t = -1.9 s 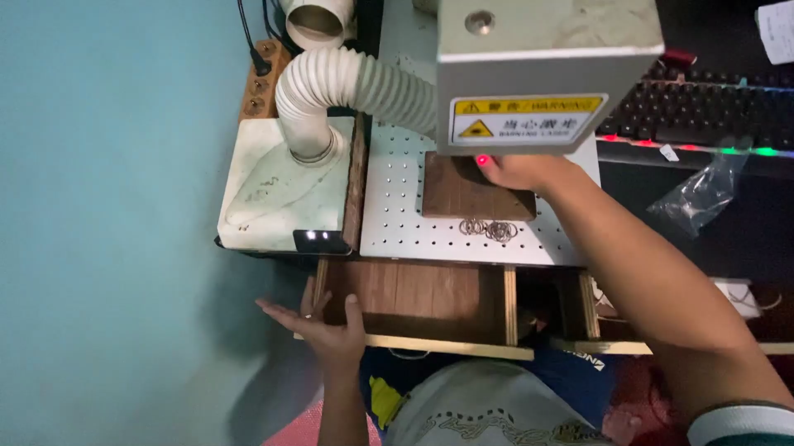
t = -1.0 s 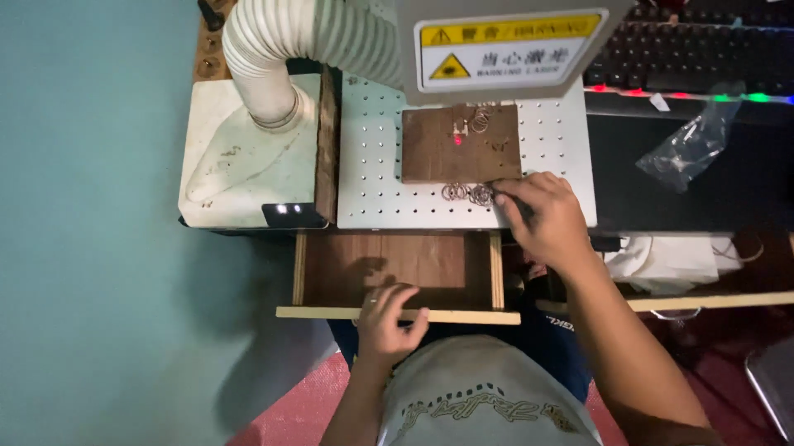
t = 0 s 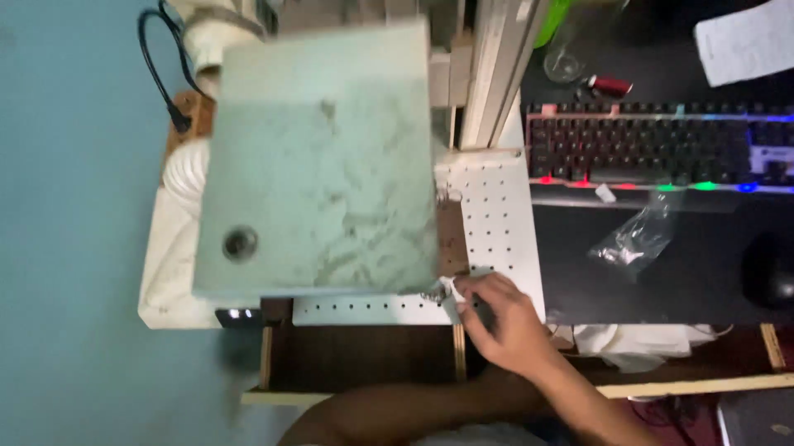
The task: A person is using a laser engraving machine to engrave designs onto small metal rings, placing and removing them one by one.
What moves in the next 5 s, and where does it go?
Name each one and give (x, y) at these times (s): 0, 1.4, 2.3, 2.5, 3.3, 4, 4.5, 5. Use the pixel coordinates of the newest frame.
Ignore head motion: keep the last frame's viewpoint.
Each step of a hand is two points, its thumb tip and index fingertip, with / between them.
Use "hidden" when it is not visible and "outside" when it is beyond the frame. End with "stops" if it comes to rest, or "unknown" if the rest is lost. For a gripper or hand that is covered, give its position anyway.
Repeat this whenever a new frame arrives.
clear plastic bag: (639, 238) (574, 311) (558, 269) (633, 233) (615, 250) stops
small metal ring: hidden hidden hidden hidden (447, 340) (465, 406) (450, 421) (444, 422)
left hand: (539, 436)/(548, 407) (479, 349)/(467, 264) (407, 274)/(426, 267) (416, 295)/(433, 263) (439, 347)/(418, 290) (452, 405)/(450, 400) (449, 425)/(452, 415) (435, 425)/(423, 396)
right hand: (463, 303)/(460, 295) (595, 333)/(605, 315) (602, 267)/(608, 259) (680, 253)/(696, 261) (452, 351)/(452, 339) (469, 402)/(474, 399) (461, 417)/(468, 399) (453, 421)/(466, 423)

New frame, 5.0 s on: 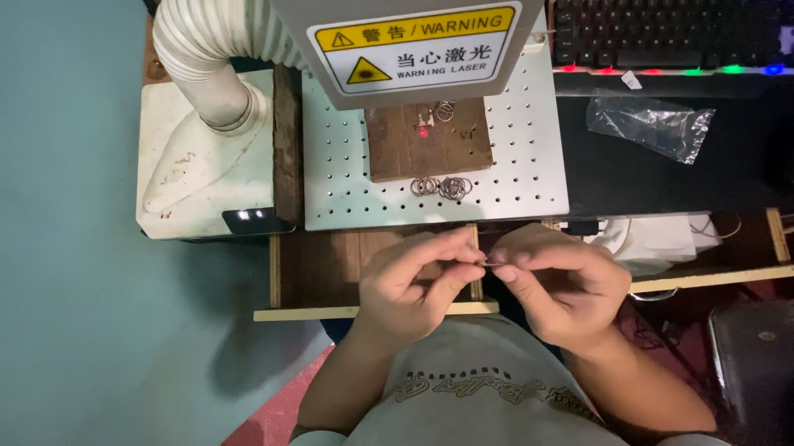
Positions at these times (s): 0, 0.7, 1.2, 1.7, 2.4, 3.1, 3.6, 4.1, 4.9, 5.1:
small metal ring: (491, 264) (462, 250) (437, 134) (422, 127) stops
left hand: (482, 266)/(469, 234) (461, 253)/(410, 242) (398, 144)/(392, 136) (413, 132)/(415, 125) (413, 128)/(417, 126) (412, 129)/(414, 127) (413, 131)/(414, 128) (401, 187)/(364, 114) stops
right hand: (498, 268)/(515, 263) (466, 251)/(476, 250) (450, 134)/(447, 133) (434, 128)/(430, 123) (434, 127)/(429, 125) (432, 125)/(427, 124) (433, 128)/(427, 124) (477, 174)/(481, 126) (477, 174)/(476, 133) (476, 174)/(473, 132)

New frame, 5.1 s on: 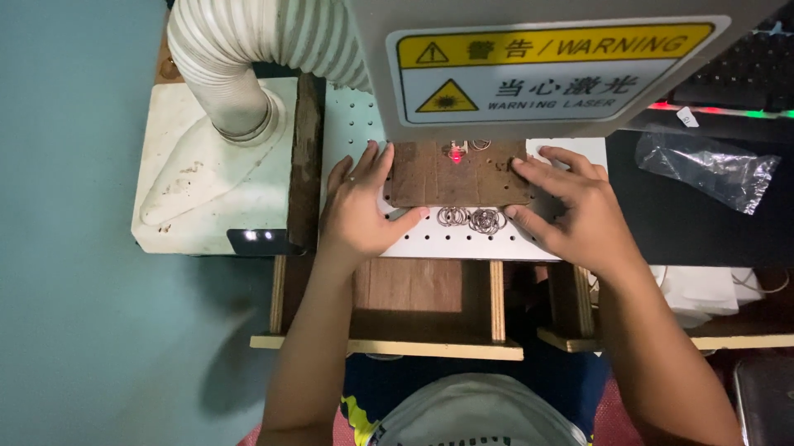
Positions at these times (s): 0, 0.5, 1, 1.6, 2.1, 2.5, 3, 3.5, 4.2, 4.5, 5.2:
small metal ring: (455, 154) (455, 154) (455, 154) (455, 154) (455, 154) (455, 154) (473, 135) hidden hidden hidden hidden
brown wooden jig block: (459, 172) (459, 171) (459, 171) (459, 172) (455, 168) (454, 171) (448, 173) (453, 174) (434, 179) (432, 183) (363, 251)
left hand: (425, 213)/(390, 140) (425, 213)/(390, 141) (424, 211)/(391, 141) (428, 213)/(386, 140) (424, 216)/(385, 139) (426, 218)/(386, 142) (425, 215)/(386, 142) (426, 212)/(415, 155) (421, 212)/(413, 153) (421, 214)/(413, 152) (272, 255)/(197, 257)
right hand: (514, 211)/(514, 165) (515, 210)/(516, 164) (516, 211)/(516, 165) (514, 216)/(520, 164) (522, 206)/(538, 151) (496, 150)/(495, 134) (491, 131)/(488, 132) (493, 106)/(495, 79) (466, 223)/(467, 223) (458, 223)/(461, 227) (326, 210)/(315, 197)

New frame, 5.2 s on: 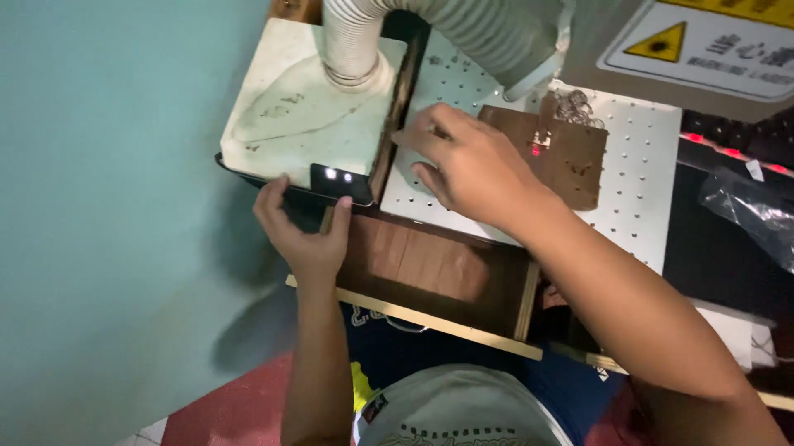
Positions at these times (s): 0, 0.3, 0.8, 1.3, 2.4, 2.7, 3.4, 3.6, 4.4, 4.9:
thin worn plywood sheet: (396, 121) (393, 123) (392, 122) (396, 120) (403, 120) (411, 111) (420, 108) (427, 117) (245, 180) (260, 172)
left hand: (346, 197)/(284, 179) (348, 197)/(281, 177) (350, 196)/(290, 179) (350, 191)/(291, 177) (347, 192)/(292, 176) (345, 190)/(291, 174) (377, 186)/(285, 165) (376, 184)/(290, 166) (337, 216)/(216, 199) (342, 189)/(216, 163)
right hand: (419, 164)/(412, 149) (394, 156)/(380, 144) (394, 151)/(388, 145) (394, 147)/(390, 143) (416, 131)/(412, 135) (433, 120)/(422, 117) (444, 104)/(440, 112) (456, 123)/(441, 119) (250, 158)/(265, 169) (273, 187)/(262, 159)

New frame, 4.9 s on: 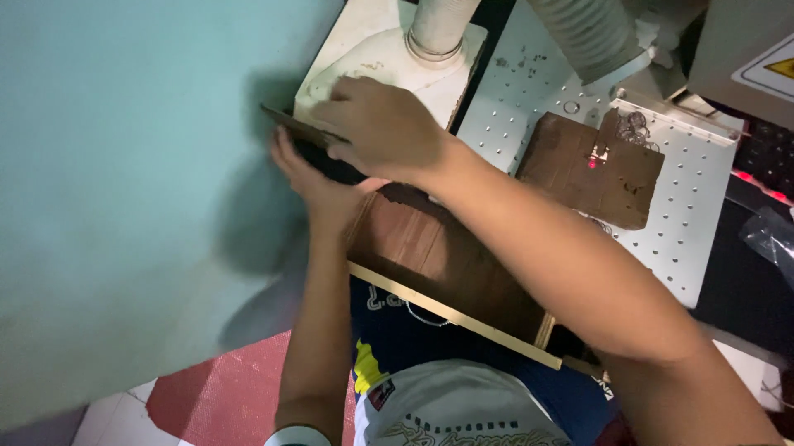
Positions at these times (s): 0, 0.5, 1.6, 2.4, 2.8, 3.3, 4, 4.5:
small metal ring: hidden hidden hidden (601, 243) (658, 200) (628, 171) (616, 166) (590, 168)
thin worn plywood sheet: (323, 139) (352, 148) (364, 152) (358, 148) stops
left hand: (392, 170)/(278, 125) (387, 172)/(277, 116) (376, 165)/(283, 97) (525, 232)/(513, 208) (607, 191)/(613, 179) (617, 176)/(628, 170) (590, 173)/(593, 159) (575, 156)/(576, 149)
right hand: (334, 156)/(329, 126) (409, 156)/(402, 148) (429, 174)/(418, 149) (605, 248)/(605, 245) (669, 202)/(664, 205) (623, 176)/(633, 166) (624, 172)/(628, 169) (609, 182)/(610, 178)

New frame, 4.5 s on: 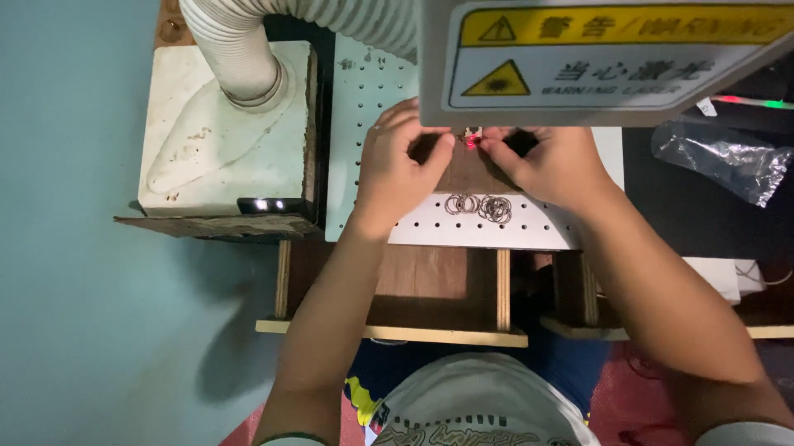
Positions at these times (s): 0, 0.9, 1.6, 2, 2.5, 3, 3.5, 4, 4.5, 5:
left hand: (447, 141)/(444, 134) (459, 144)/(460, 142) (450, 139)/(438, 125) (447, 201)/(398, 137) (443, 199)/(401, 140) (443, 201)/(402, 139) (442, 200)/(400, 140) (444, 201)/(399, 142) (445, 202)/(398, 133) (434, 199)/(392, 146)
right hand: (498, 148)/(498, 144) (488, 146)/(486, 138) (508, 129)/(522, 135) (533, 202)/(536, 163) (528, 201)/(531, 160) (528, 201)/(534, 162) (533, 201)/(534, 163) (530, 199)/(533, 161) (540, 204)/(545, 160) (493, 124)/(492, 124)

